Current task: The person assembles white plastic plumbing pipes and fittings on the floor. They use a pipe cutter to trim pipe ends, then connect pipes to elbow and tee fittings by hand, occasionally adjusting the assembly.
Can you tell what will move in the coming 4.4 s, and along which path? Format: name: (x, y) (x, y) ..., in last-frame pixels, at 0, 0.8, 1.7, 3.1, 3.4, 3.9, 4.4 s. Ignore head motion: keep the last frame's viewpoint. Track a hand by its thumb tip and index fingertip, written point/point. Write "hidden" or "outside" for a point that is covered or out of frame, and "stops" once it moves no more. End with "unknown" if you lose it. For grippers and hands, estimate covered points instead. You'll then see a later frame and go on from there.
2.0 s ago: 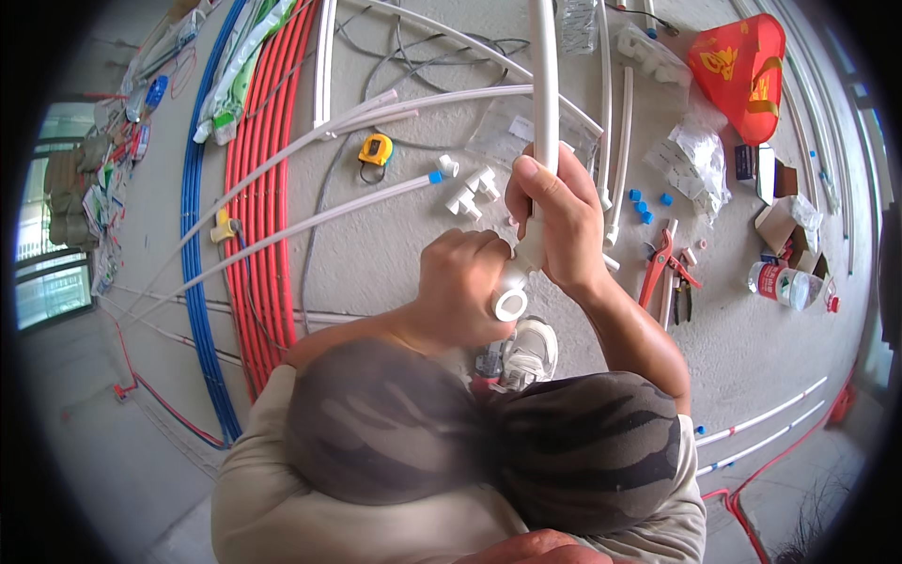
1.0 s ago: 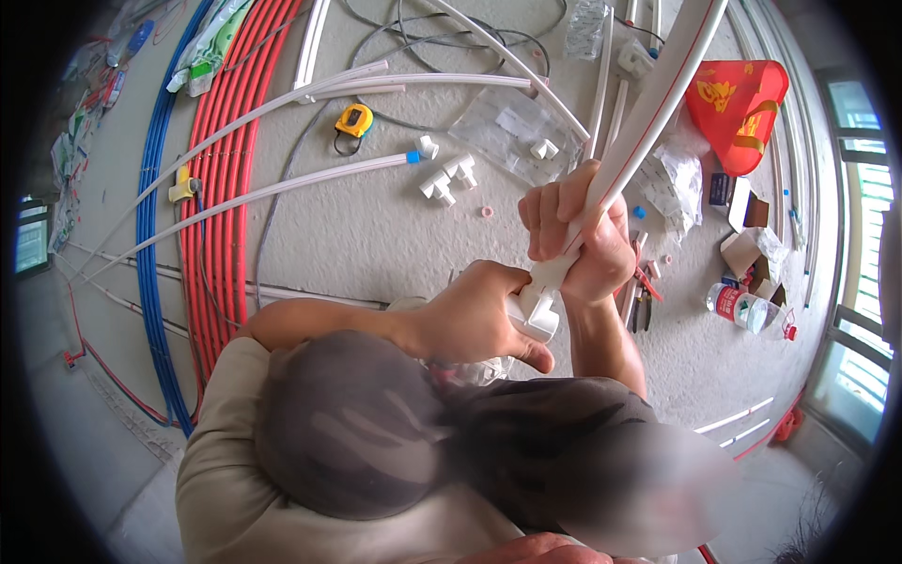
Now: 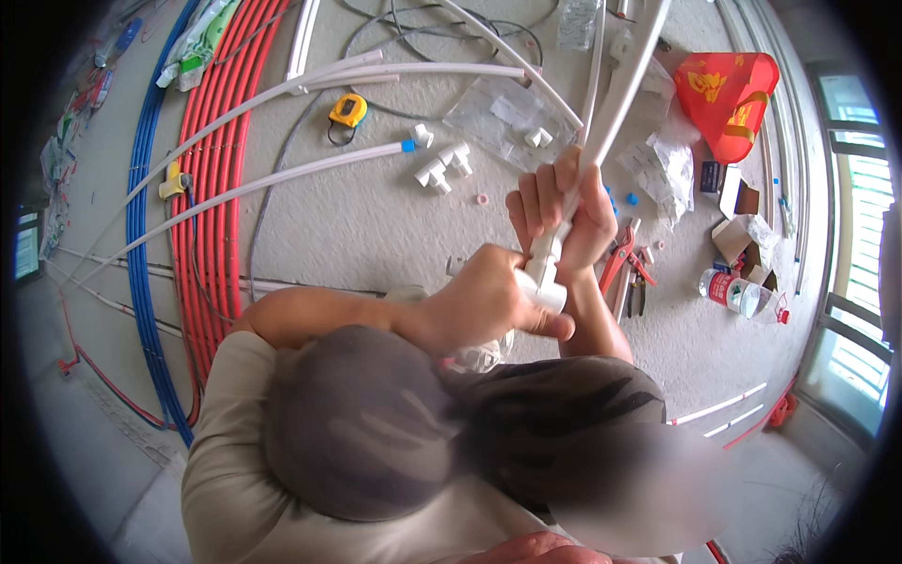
long white pipe with elbow and tee: (606, 127) (562, 169) (598, 132) stops
white tee fitting with pipe stub: (433, 175) (433, 175) (433, 175) (451, 164) (425, 183) (413, 200) (392, 226)
left hand: (568, 335)/(538, 306) (590, 322)/(570, 296) (540, 354)/(533, 321) (450, 176)/(452, 153) (438, 184)/(424, 173) (411, 212)/(415, 198) (405, 210)/(404, 210)
right hand: (600, 170)/(566, 185) (594, 144)/(573, 178) (582, 209)/(572, 216) (550, 167)/(544, 181) (559, 197)/(559, 202) (564, 248)/(573, 241) (595, 231)/(598, 228)

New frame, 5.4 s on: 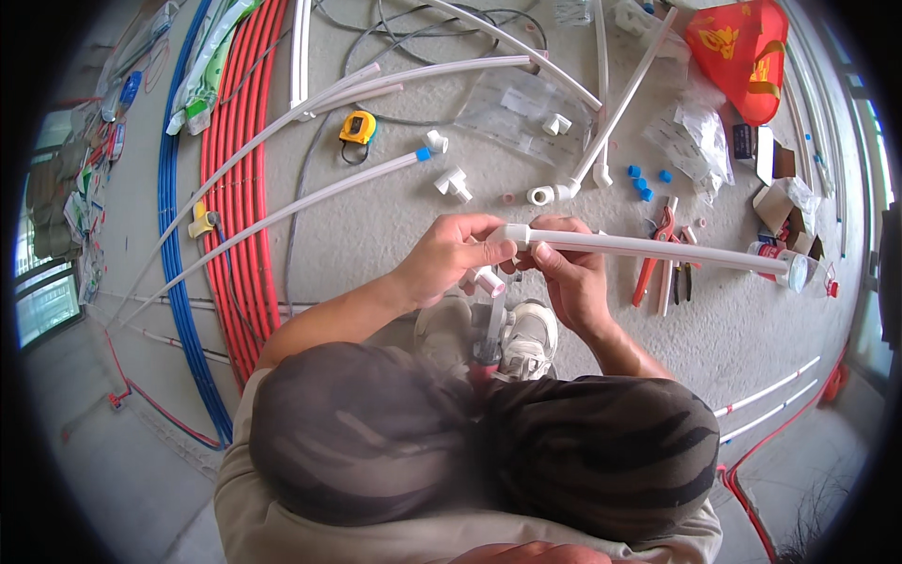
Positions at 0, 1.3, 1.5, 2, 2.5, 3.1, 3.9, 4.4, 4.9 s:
long white pipe with elbow and tee: (620, 107) (620, 107) (620, 107) (620, 107) (620, 107) (625, 99) (595, 71) (563, 80) (563, 80)
white tee fitting with pipe stub: (483, 278) (441, 227) (449, 230) (456, 249) (427, 231) (381, 234) (404, 212) (427, 193) (427, 194)
shorter white pipe with elbow: (641, 248) (579, 283) (579, 288) (619, 204) (531, 192) (416, 86) (410, 84) (472, 76) (483, 77)
left hand: (511, 241)/(517, 242) (444, 246)/(447, 216) (449, 249)/(453, 219) (482, 228)/(484, 218) (443, 206)/(450, 211) (380, 193)/(407, 195) (411, 179)/(425, 180) (443, 157)/(450, 165) (441, 153)/(440, 162)
right hand: (538, 243)/(533, 230) (535, 243)/(529, 234) (535, 245)/(527, 237) (520, 223)/(506, 216) (616, 164)/(619, 163) (571, 166)/(587, 175) (551, 146)/(553, 153) (605, 148)/(612, 141) (604, 160)/(595, 150)

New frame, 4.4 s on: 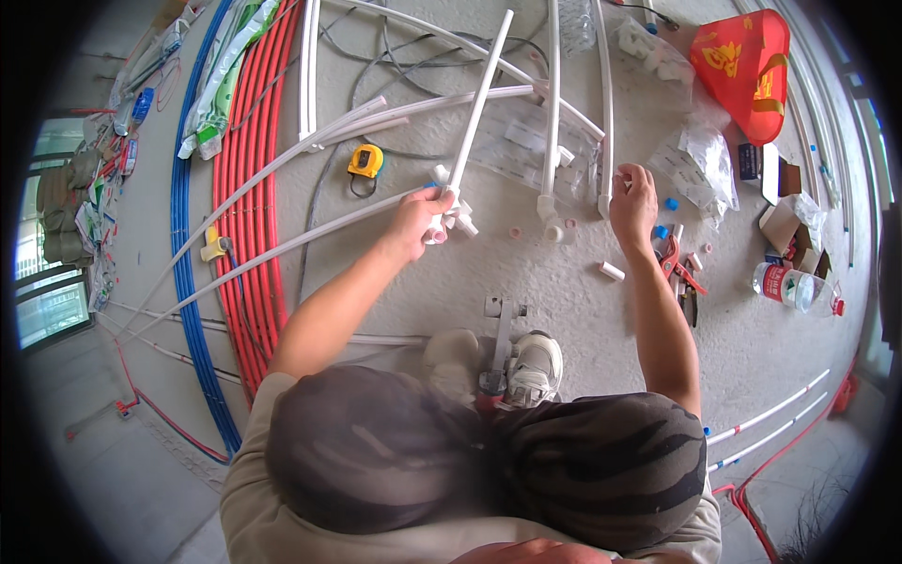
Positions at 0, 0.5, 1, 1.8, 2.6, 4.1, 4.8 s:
white tee fitting with pipe stub: (434, 228) (434, 231) (481, 296) (450, 278) (477, 292) (467, 307) (465, 273)
longer white pipe with elbow: (607, 102) (615, 107) (668, 177) (596, 347) (572, 353) (577, 366) (598, 360)
left hand: (451, 190)/(458, 197) (448, 188)/(448, 196) (517, 248)/(533, 255) (453, 274)/(456, 255) (484, 313)/(485, 279) (461, 308)/(454, 303) (464, 273)/(475, 264)
right hand: (612, 177)/(619, 168) (610, 190)/(601, 179) (552, 257)/(546, 227) (542, 287)/(554, 281) (519, 292)/(519, 299) (542, 315)/(540, 335) (553, 299)/(555, 318)

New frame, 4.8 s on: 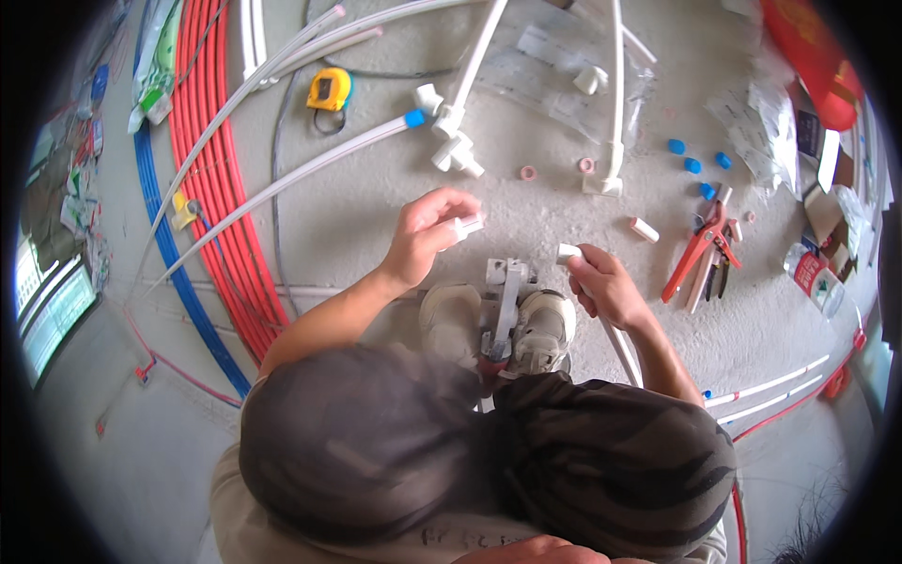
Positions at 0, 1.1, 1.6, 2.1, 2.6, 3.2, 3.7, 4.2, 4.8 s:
white tee fitting with pipe stub: (462, 227) (443, 250) (435, 225) (442, 229) (442, 224) (437, 213) (438, 215) (433, 220) (439, 223)
longer white pipe with elbow: (615, 336) (629, 357) (623, 346) (627, 347) (635, 334) stops
red pipe cutter: (706, 241) (706, 241) (706, 241) (706, 241) (706, 241) (699, 272) (744, 292) (777, 338) (777, 338)
left hand: (460, 229)/(474, 213) (449, 242)/(447, 239) (446, 240)/(437, 221) (463, 233)/(459, 226) (454, 227)/(455, 214) (433, 211)/(429, 193) (428, 216)/(423, 204) (420, 224)/(414, 214) (420, 231)/(416, 222)
right hand: (570, 257)/(570, 278) (562, 253)/(569, 256) (557, 246)/(564, 238) (568, 241)/(578, 220) (580, 241)/(590, 218) (693, 240)/(726, 215) (748, 252)/(759, 229) (758, 135)/(760, 124) (754, 167)/(768, 129)

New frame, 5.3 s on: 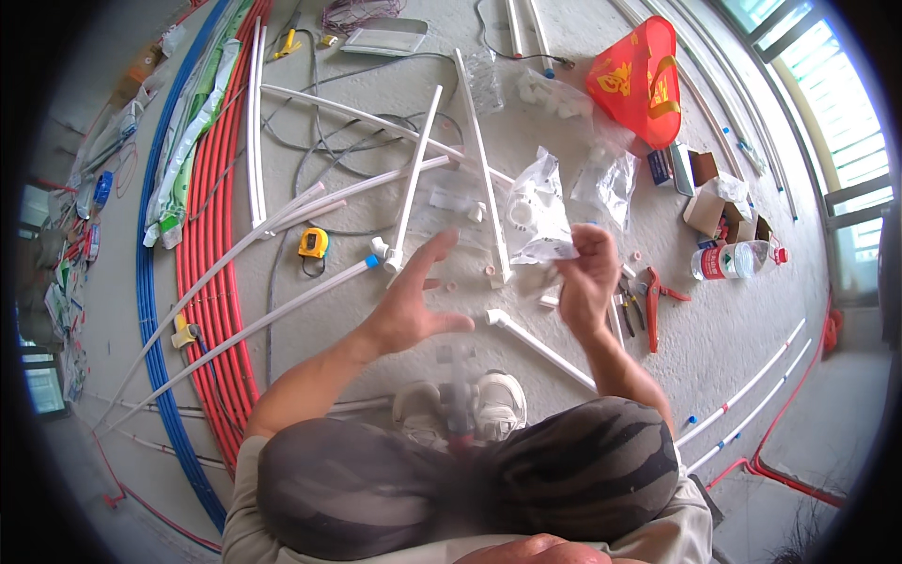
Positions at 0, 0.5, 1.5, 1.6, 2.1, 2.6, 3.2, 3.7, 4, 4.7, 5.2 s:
clear plastic bag of white fittings: (540, 211) (450, 282) (405, 308) (399, 302) (402, 319) (403, 315) (523, 204) (577, 166) stops
white tee fitting: hidden hidden hidden hidden hidden hidden (548, 310) (541, 301) (459, 286) (368, 312) (436, 336)
white tee fitting: hidden hidden hidden hidden hidden hidden (582, 279) (579, 267) (578, 258) (527, 270) (527, 270)
short white pipe piece: (550, 299) (550, 299) (550, 299) (550, 299) (550, 299) (550, 299) (550, 299) (550, 299) (550, 299) (549, 301) (461, 316)
left hand: (466, 319)/(451, 236) (406, 308)/(418, 250) (360, 323)/(410, 279) (360, 315)/(414, 279) (365, 323)/(411, 297) (360, 316)/(413, 306) (494, 175)/(539, 169) (553, 288)/(553, 278) (468, 276)/(467, 277) (372, 309)/(372, 303) (442, 364)/(445, 318)
right hand: (557, 256)/(575, 228) (513, 311)/(490, 248) (494, 281)/(442, 268) (495, 283)/(445, 259) (500, 243)/(458, 250) (518, 254)/(464, 250) (573, 311)/(554, 275) (564, 297)/(558, 271) (561, 282)/(575, 254) (557, 311)/(553, 290) (476, 333)/(464, 309)

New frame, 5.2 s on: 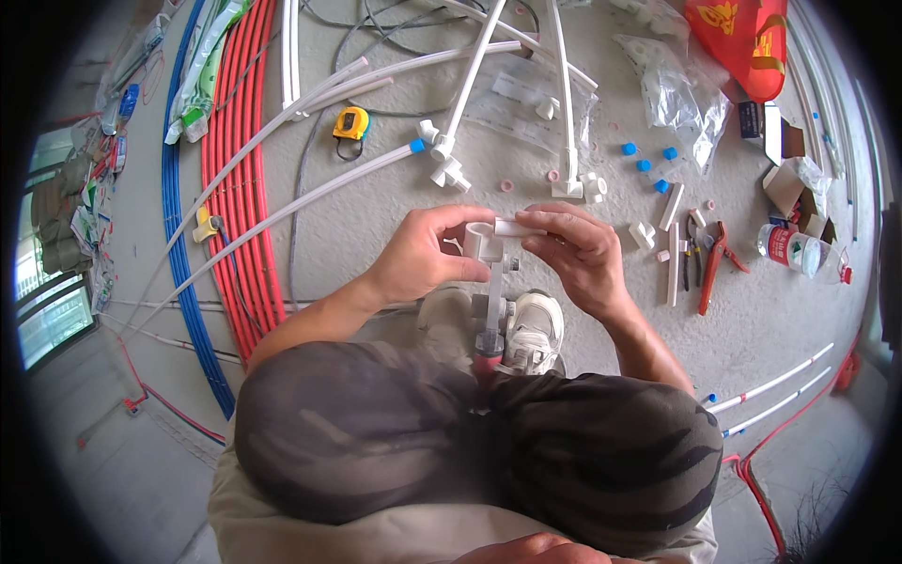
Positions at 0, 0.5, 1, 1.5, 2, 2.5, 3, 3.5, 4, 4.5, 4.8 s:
white tee fitting: (481, 243) (459, 241) (453, 258) (458, 259) (449, 254) (472, 266) (475, 246) (474, 245) (464, 251) (469, 226) (483, 234)
short white pipe piece: (519, 227) (518, 241) (501, 236) (507, 251) (510, 246) (509, 235) (505, 248) (520, 253) (503, 235) (523, 208) (523, 192)
left hand: (483, 278)/(494, 223) (474, 243)/(482, 218) (471, 232)/(476, 233) (490, 258)/(491, 244) (461, 204)/(474, 227) (509, 250)/(520, 228) (503, 258)/(503, 248) (508, 253)/(511, 245) (491, 224)/(494, 227) (502, 226)/(489, 213) (512, 213)/(495, 208)
right hand: (530, 249)/(521, 217) (523, 261)/(519, 231) (552, 214)/(535, 212) (532, 220)/(510, 229) (515, 259)/(506, 236) (523, 244)/(500, 266) (503, 267)/(502, 240) (493, 269)/(496, 272) (515, 254)/(516, 224) (519, 239)/(504, 227) (491, 245)/(472, 221)

